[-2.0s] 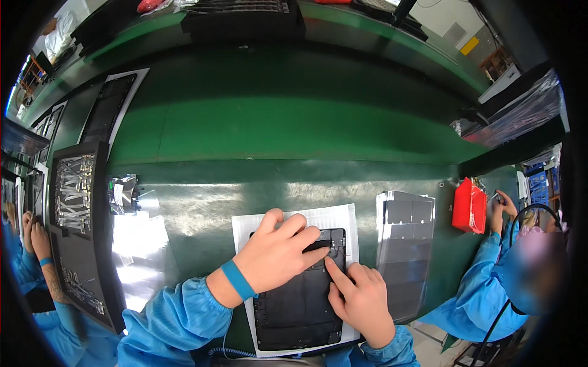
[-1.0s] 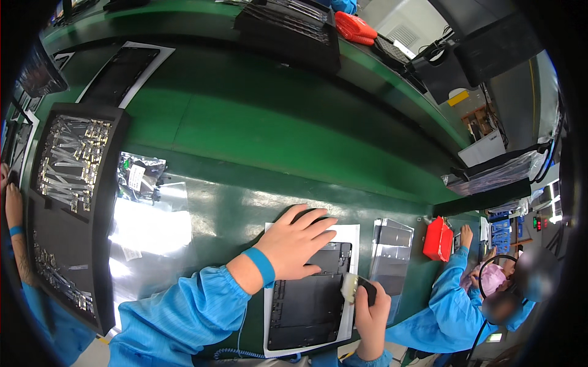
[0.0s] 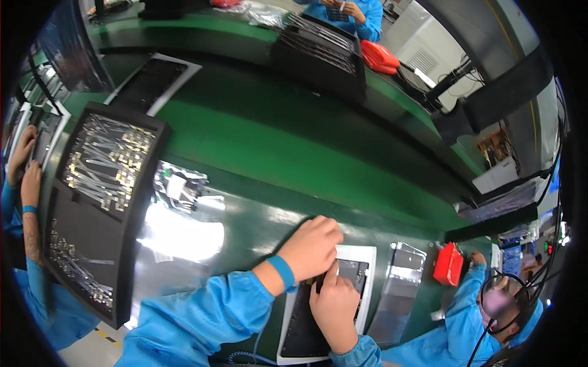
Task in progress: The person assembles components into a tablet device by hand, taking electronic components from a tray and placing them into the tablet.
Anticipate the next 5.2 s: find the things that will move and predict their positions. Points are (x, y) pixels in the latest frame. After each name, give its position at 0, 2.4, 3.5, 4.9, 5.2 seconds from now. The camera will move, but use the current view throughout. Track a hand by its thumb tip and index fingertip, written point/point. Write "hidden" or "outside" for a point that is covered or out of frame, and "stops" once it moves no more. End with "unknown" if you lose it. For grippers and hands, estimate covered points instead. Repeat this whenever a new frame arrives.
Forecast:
left hand: (329, 247)/(336, 242) (328, 233)/(329, 235) (340, 245)/(342, 249) (316, 257)/(325, 259) (315, 255)/(319, 257)
right hand: (316, 282)/(331, 271) (319, 215)/(316, 214) (326, 216)/(318, 210) (308, 222)/(297, 211) (306, 220)/(293, 209)

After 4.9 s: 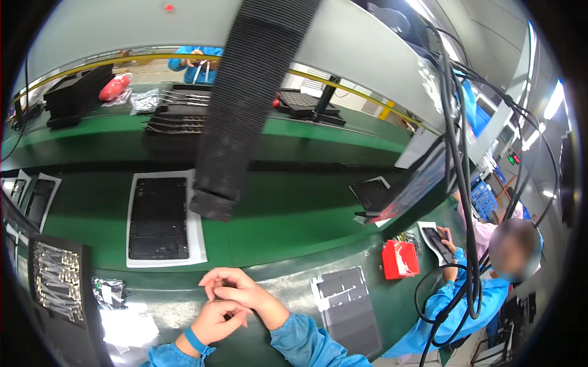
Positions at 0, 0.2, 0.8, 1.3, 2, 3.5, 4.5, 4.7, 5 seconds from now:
left hand: (242, 315)/(252, 314) (240, 314)/(246, 314) (230, 308)/(235, 311) (231, 309)/(236, 311) (230, 310)/(235, 312) (230, 304)/(235, 306) (233, 311)/(238, 312) (241, 311)/(245, 312) (244, 314)/(249, 312)
right hand: (214, 292)/(200, 286) (210, 291)/(197, 285) (201, 287)/(191, 280) (201, 286)/(191, 281) (200, 287)/(188, 281) (199, 277)/(192, 273) (201, 281)/(191, 278) (209, 271)/(199, 269) (290, 244)/(285, 237)

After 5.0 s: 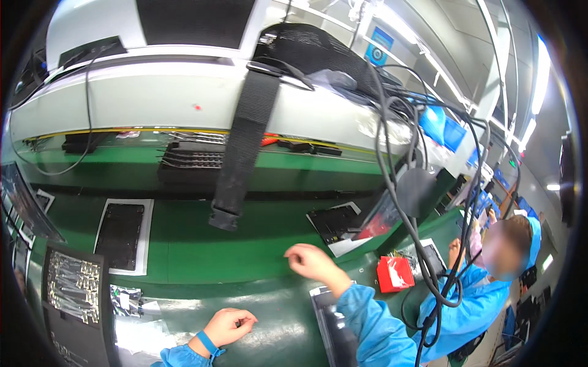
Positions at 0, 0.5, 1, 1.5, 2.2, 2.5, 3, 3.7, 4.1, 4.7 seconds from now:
black tablet housing on white sheet: (333, 223) (333, 222) (317, 225) (308, 233) (250, 287) (267, 337) (257, 352) (278, 353) stops
small scraper with black handle: hidden hidden hidden hidden hidden (335, 309) (340, 336) (344, 360) (348, 361) (347, 357)
black adhesive film strip: hidden hidden hidden hidden hidden hidden hidden (335, 292) (332, 292) (285, 284)
left hand: (251, 323)/(255, 322) (254, 324)/(257, 321) (245, 322)/(249, 321) (248, 317)/(250, 314) (219, 285)/(225, 279) (237, 336)/(247, 323) (252, 320)/(250, 310) (320, 317)/(322, 301) (332, 317)/(337, 298) (279, 289)/(281, 283)
right hand: (293, 261)/(288, 255) (346, 253)/(337, 240) (331, 254)/(331, 241) (319, 254)/(317, 248) (298, 332)/(298, 325) (335, 320)/(334, 305) outside (341, 362)/(343, 346) (347, 360)/(348, 347) (338, 357)/(338, 347)

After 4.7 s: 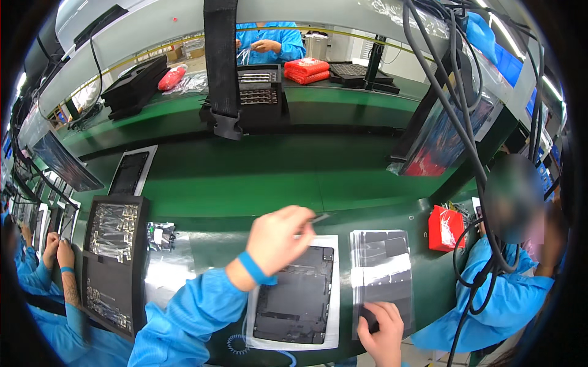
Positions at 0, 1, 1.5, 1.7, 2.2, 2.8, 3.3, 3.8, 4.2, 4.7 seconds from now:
black adhesive film strip: (313, 221) (264, 230) (246, 300) (177, 360) (120, 337) (298, 328) (294, 292) (305, 280) stops
left hand: (307, 226)/(309, 219) (265, 235)/(265, 225) (243, 301)/(250, 295) (169, 361)/(176, 358) (104, 338)/(108, 335) (277, 343)/(296, 330) (287, 290)/(286, 283) (301, 276)/(298, 272) stops
right hand: (359, 318)/(363, 307) (306, 358)/(302, 346) (302, 356)/(304, 353) outside/(299, 363) outside (309, 335)/(309, 338) (329, 304)/(329, 294) (326, 314)/(313, 296) stops

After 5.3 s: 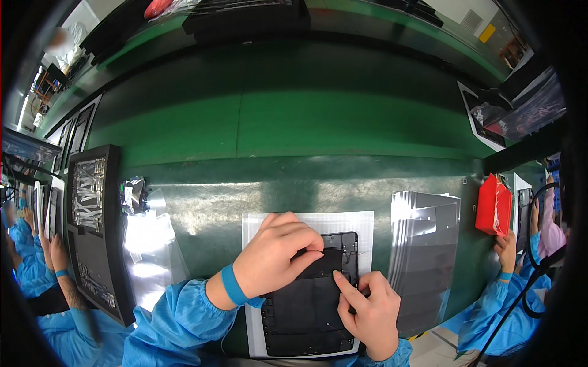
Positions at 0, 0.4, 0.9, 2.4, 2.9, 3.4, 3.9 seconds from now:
small scraper with black handle: hidden hidden hidden (376, 303) (364, 246) (358, 255) (300, 262)
black adhesive film strip: (322, 263) (322, 263) (321, 262) (306, 263) stops
left hand: (316, 255)/(315, 253) (318, 256)/(316, 252) (317, 259)/(320, 255) (322, 260)/(340, 223) (329, 256)/(345, 217) (300, 212)/(314, 196) (304, 222)/(308, 200)
right hand: (345, 297)/(335, 274) (345, 297)/(336, 274) (346, 296)/(337, 273) (380, 296)/(381, 273) (361, 250)/(369, 256) (354, 256)/(362, 259) (296, 265)/(307, 263)

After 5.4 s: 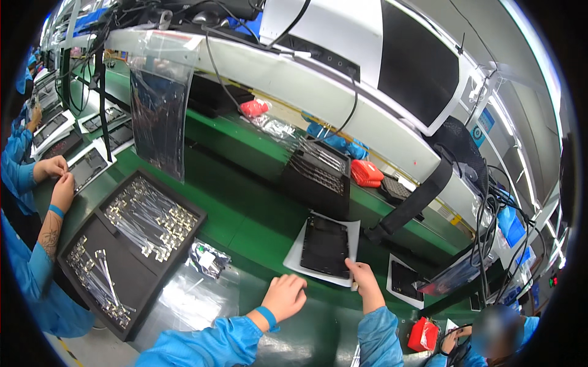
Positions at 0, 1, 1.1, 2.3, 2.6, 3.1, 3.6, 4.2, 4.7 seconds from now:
black tablet housing on white sheet: (325, 246) (336, 241) stops
black tablet housing on white sheet: (406, 280) (405, 278) (406, 278) (365, 306) (375, 314) (365, 358) (342, 358) (357, 357) (357, 357)
small scraper with black handle: (355, 283) hidden hidden hidden hidden hidden hidden outside outside
left hand: (301, 293)/(302, 287) (283, 298)/(284, 298) unknown
right hand: (344, 264)/(345, 269) (385, 288)/(387, 287) (386, 287)/(386, 286) (310, 350)/(317, 342) (347, 365)/(357, 357) outside/(348, 342) outside outside outside

